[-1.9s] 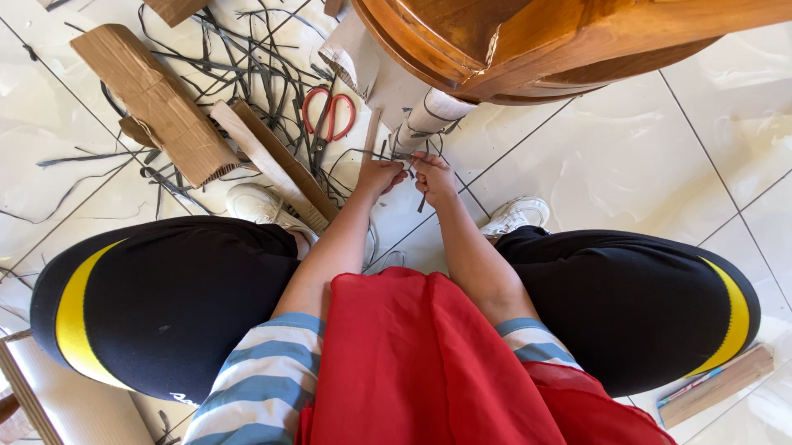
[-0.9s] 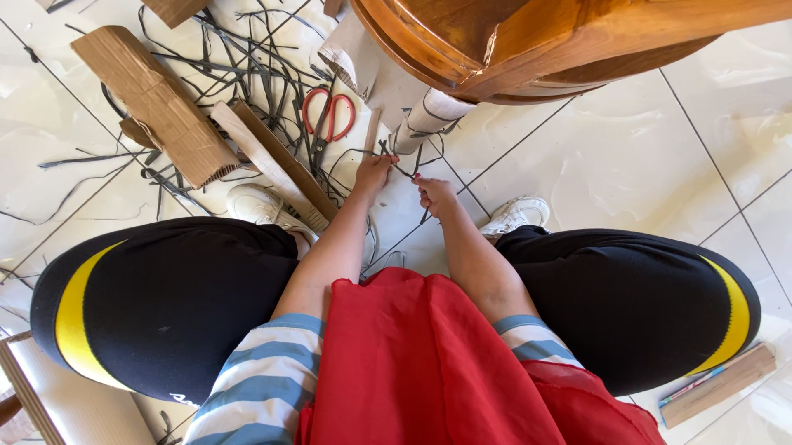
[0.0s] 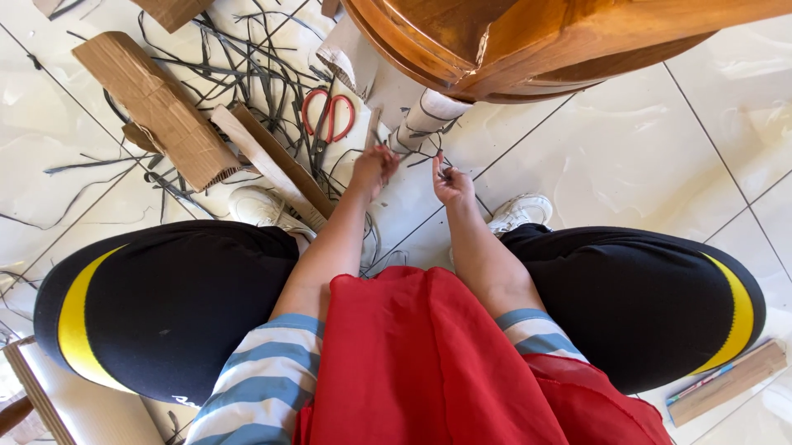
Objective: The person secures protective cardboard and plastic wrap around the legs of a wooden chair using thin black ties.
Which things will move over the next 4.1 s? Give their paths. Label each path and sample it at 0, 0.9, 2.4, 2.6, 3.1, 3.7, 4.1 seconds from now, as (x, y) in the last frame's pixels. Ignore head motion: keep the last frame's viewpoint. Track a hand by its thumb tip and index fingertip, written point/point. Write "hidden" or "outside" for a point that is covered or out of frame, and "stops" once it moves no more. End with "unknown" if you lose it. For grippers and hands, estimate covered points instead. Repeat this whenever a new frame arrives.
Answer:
left hand: (377, 149)/(384, 145) (396, 160)/(399, 167) (407, 156)/(411, 155) (409, 159)/(411, 158) (413, 159)/(412, 156) (416, 161)/(412, 168) (413, 160)/(411, 164)
right hand: (455, 167)/(453, 167) (496, 132)/(488, 133) (423, 161)/(423, 155) (420, 161)/(421, 158) (413, 164)/(419, 163) (421, 164)/(423, 161) (420, 152)/(421, 153)

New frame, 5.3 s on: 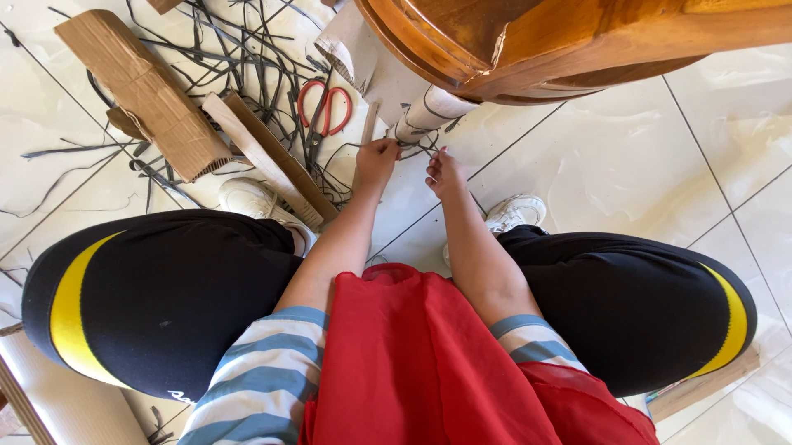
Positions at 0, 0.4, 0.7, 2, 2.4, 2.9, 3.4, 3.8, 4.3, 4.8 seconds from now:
wooden chair: (532, 37) (532, 37) (532, 37) (532, 37) (532, 37) outside outside outside outside outside
thin black tie: (416, 148) (414, 145) (413, 146) (467, 203) stops
left hand: (395, 148)/(400, 149) (393, 148)/(398, 149) (399, 145)/(403, 155) (392, 190)/(390, 186) (385, 131)/(385, 132) (386, 8)/(393, 19) (434, 45)/(428, 44) (500, 60)/(491, 58) outside/(439, 3) outside
right hand: (447, 146)/(434, 156) (460, 139)/(450, 142) (458, 142)/(448, 146) (409, 182)/(411, 182) (382, 108)/(398, 79) (474, 72)/(433, 46) (525, 96)/(475, 70) (662, 111)/(600, 85) (634, 121)/(612, 108) (618, 119)/(574, 90)

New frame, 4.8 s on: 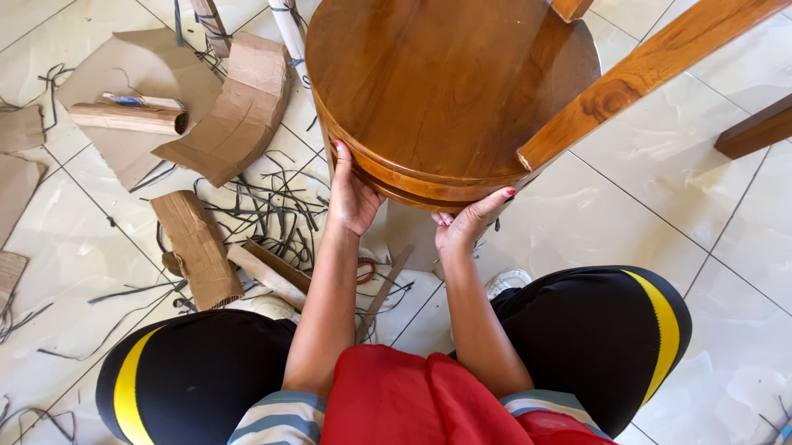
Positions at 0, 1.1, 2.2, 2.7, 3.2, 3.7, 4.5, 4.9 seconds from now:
wooden chair: (454, 80) (413, 80) (417, 125) (434, 131) (451, 129) (487, 147) (497, 141) (492, 143)
flat cardboard sheet: (406, 231) (406, 231) (406, 231) (406, 231) (406, 231) (437, 242) (342, 201) (354, 188)
left hand: (332, 138)/(373, 141) (325, 164)/(355, 157) (347, 170)/(370, 173) (355, 179)/(338, 185) (392, 195)/(376, 167) (430, 208)/(406, 182) (461, 192)/(434, 160) (452, 195)/(424, 159)
right hand: (517, 183)/(497, 173) (513, 150)/(462, 155) (444, 190)/(448, 180) (387, 197)/(390, 177) (422, 205)/(411, 172) (426, 246)/(442, 253) (408, 264)/(421, 253) (419, 266)/(419, 257)

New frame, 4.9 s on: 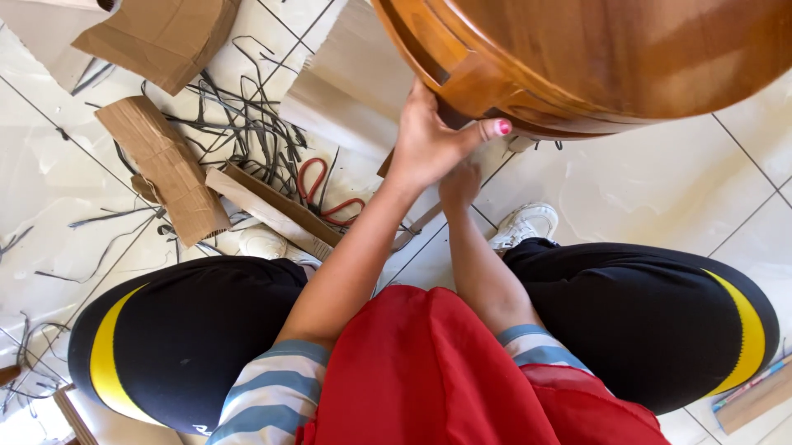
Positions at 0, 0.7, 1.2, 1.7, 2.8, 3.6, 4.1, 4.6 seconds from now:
wooden chair: (575, 49) (579, 59) (596, 75) (545, 70) (502, 65) stops
flat cardboard sheet: (359, 93) (418, 114) (382, 127) (384, 135) (349, 139) (368, 156) stops
folded cardboard sleeve: (275, 213) (275, 213) (275, 213) (275, 213) (275, 213) (262, 174) (310, 229) (386, 208)
left hand: (504, 130)/(466, 70) (518, 122)/(486, 74) (522, 131)/(486, 83) (471, 128)/(440, 89) (348, 192)/(333, 189) (326, 174)/(284, 183) (292, 171)/(304, 158) (367, 169)/(372, 131)
right hand: (434, 192)/(433, 181) (450, 190)/(444, 190) (444, 208)/(436, 213) (467, 191)/(458, 190) (410, 218)/(404, 187) (387, 201)/(395, 176) (346, 203)/(342, 189) (428, 189)/(428, 177)

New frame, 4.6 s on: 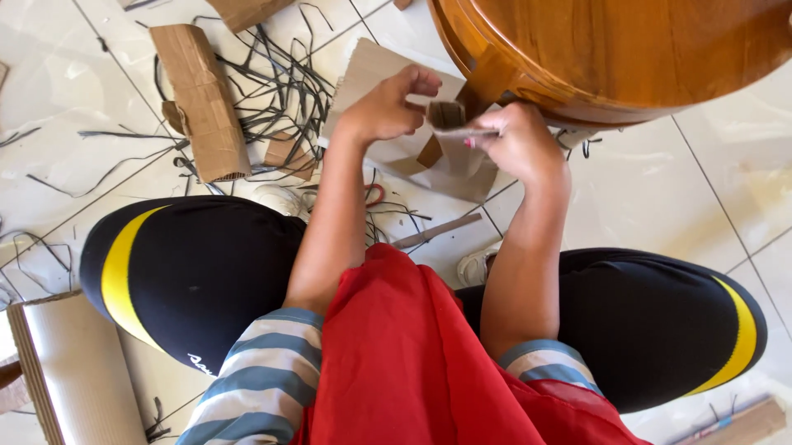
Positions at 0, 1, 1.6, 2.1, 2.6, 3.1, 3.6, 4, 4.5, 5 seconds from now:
folded cardboard sleeve: (458, 133) (454, 134) (450, 130) (460, 134) (460, 134) (460, 134) (460, 134) (461, 138) (461, 149) (453, 154)
thin black tie: hidden hidden (400, 204) (400, 204) (400, 208) (418, 163) (470, 154) (481, 132) (470, 116) (484, 187)
left hand: (423, 117)/(436, 84) (441, 121)/(442, 91) (448, 119)/(456, 86) (378, 185)/(369, 178) (381, 195)/(377, 191) (412, 163)/(424, 157) (416, 123)/(420, 95) (458, 148)/(462, 98) (457, 138)/(464, 109) (428, 173)/(424, 142)
right hand: (474, 147)/(476, 137) (492, 133)/(504, 130) (494, 110)/(506, 99) (421, 217)/(419, 217) (418, 210)/(413, 209) (427, 143)/(414, 150) (499, 163)/(501, 169) (486, 130)/(488, 129) (463, 149)/(479, 127) (473, 152)/(487, 134)

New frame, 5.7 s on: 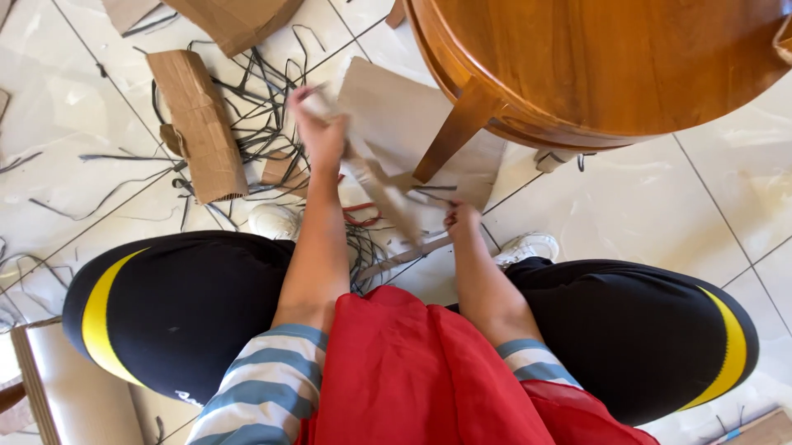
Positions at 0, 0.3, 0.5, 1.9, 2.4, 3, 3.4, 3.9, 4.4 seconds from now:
folded cardboard sleeve: (371, 179) (396, 183) (401, 188) (449, 157) (458, 153) (446, 156) stops
thin black tie: (436, 190) (445, 213) (449, 220) (474, 165) (493, 186) (446, 92) (443, 93) (450, 103) (451, 108)
left hand: (345, 123)/(313, 93) (422, 151)/(423, 99) (444, 166)/(436, 108) (460, 154)/(458, 101) (470, 153)/(461, 104) (451, 130)/(456, 112) (446, 129)/(454, 112) (450, 125)/(454, 102) (442, 129)/(437, 138)
right hand: (455, 202)/(453, 198) (428, 170)/(426, 170) (426, 175)/(428, 169) (487, 140)/(498, 128) (484, 144)/(485, 135) (478, 140)/(495, 116) (480, 136)/(490, 129) (483, 125)/(491, 112) (485, 121)/(503, 120)

